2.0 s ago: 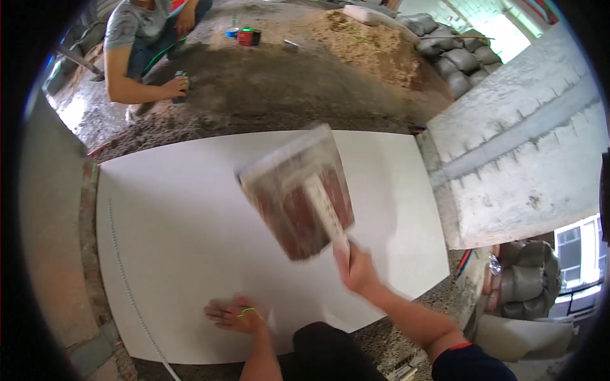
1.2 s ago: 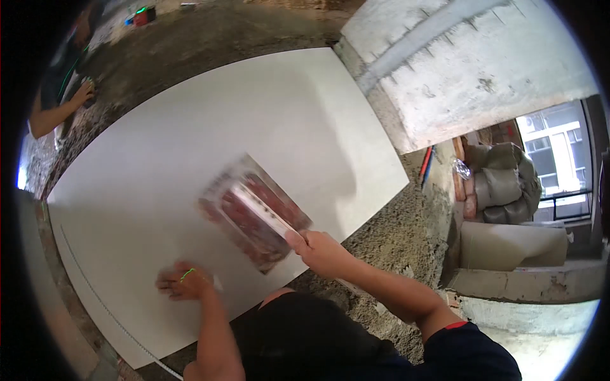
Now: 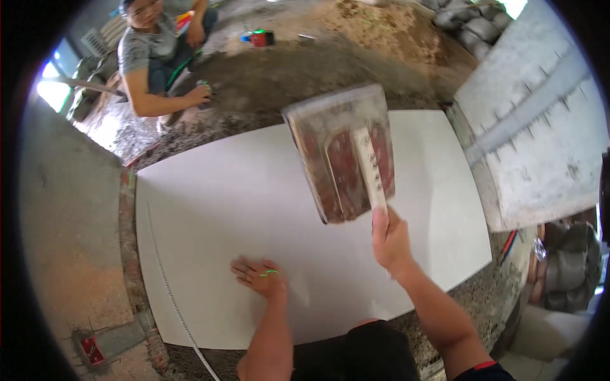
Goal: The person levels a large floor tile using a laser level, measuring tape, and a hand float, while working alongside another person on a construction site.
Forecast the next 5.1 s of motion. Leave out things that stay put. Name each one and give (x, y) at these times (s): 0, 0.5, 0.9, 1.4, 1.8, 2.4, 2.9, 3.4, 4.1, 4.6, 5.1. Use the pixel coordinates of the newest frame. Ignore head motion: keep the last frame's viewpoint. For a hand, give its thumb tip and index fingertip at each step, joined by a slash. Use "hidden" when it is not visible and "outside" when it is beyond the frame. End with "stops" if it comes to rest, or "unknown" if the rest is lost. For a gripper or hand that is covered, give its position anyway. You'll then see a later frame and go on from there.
hand float with white handle: (345, 156) (304, 187) (300, 194) (293, 183) stops
red and black laser level: (262, 38) (262, 38) (262, 38) (262, 38) (262, 38) (259, 42) (264, 37) (297, 60) (340, 111) (435, 229) (386, 363)
left hand: (262, 262)/(239, 259) (249, 232)/(227, 238) (220, 168)/(202, 179) (225, 179)/(207, 185) (229, 170)/(210, 178) (234, 178)/(216, 185) (245, 173)/(228, 191) (230, 159)/(210, 170) (217, 157)/(199, 166) (228, 285)/(213, 285) (331, 329)/(316, 292)
right hand: (373, 209)/(369, 225) (323, 193)/(340, 208) (327, 210)/(343, 219) (294, 70)/(298, 68) (274, 46)/(268, 29) (276, 48)/(266, 33) (272, 44)/(270, 35) (310, 72)/(310, 77) (363, 103)/(348, 121) (475, 230)/(423, 231) (408, 363)/(380, 341)

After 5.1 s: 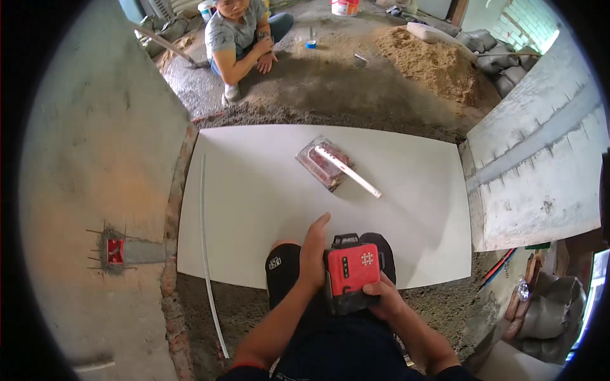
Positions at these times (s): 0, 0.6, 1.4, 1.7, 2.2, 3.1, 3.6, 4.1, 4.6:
red and black laser level: (353, 273) (383, 156) (365, 133) (366, 133) (367, 132) (367, 135) (368, 138) (367, 134) (372, 137)
left hand: (326, 235)/(324, 216) (355, 216)/(361, 181) (357, 153)/(356, 140) (357, 161)/(357, 146) (359, 142)/(359, 138) (359, 143)/(358, 139) (358, 143)/(358, 139) (358, 141)/(358, 137) (348, 147)/(347, 144)
right hand: (368, 285)/(354, 267) (387, 163)/(396, 162) (364, 135)/(379, 135) (364, 138)/(378, 136) stops

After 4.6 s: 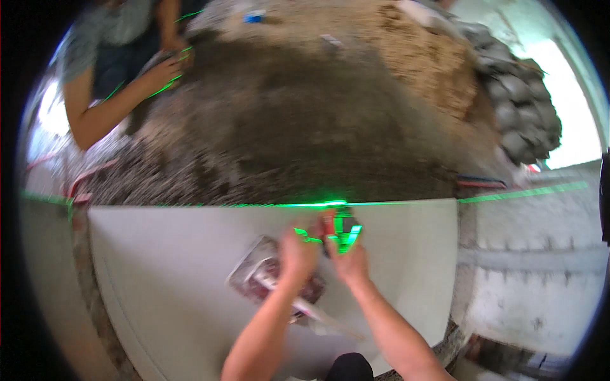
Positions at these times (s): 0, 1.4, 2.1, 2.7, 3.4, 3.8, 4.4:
red and black laser level: (340, 229) (320, 246) (320, 247) (321, 249) (343, 254) (347, 250) (348, 251)
right hand: (325, 238)/(345, 228) (311, 263)/(329, 242) (308, 264)/(327, 243) (308, 266)/(328, 242) (322, 274)/(332, 255) (327, 272)/(334, 261) (330, 271)/(339, 259)

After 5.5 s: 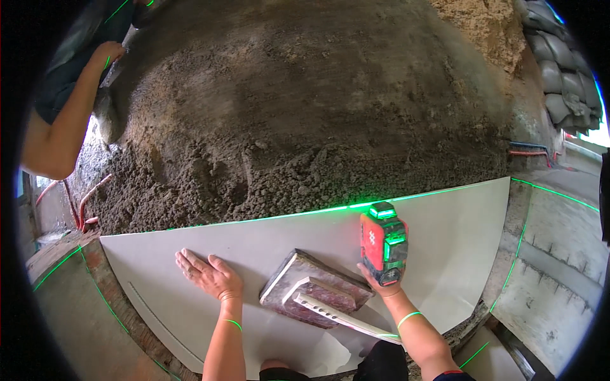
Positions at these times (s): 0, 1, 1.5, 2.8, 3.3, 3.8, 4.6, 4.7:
red and black laser level: (383, 244) (375, 244) (376, 244) (398, 237) (399, 236) (400, 235) (399, 236) (392, 239)
right hand: (358, 269)/(379, 241) (358, 262)/(381, 239) (358, 262)/(381, 239) (375, 258)/(386, 244) unknown

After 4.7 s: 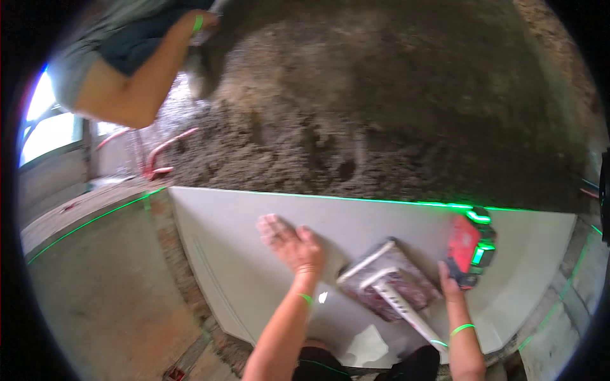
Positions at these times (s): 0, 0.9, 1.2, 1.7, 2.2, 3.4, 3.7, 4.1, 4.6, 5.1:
right hand: (442, 263)/(451, 252) (438, 263)/(462, 243) (438, 264)/(463, 243) (437, 264)/(463, 244) (436, 265)/(461, 242) (452, 267)/(461, 257) stops

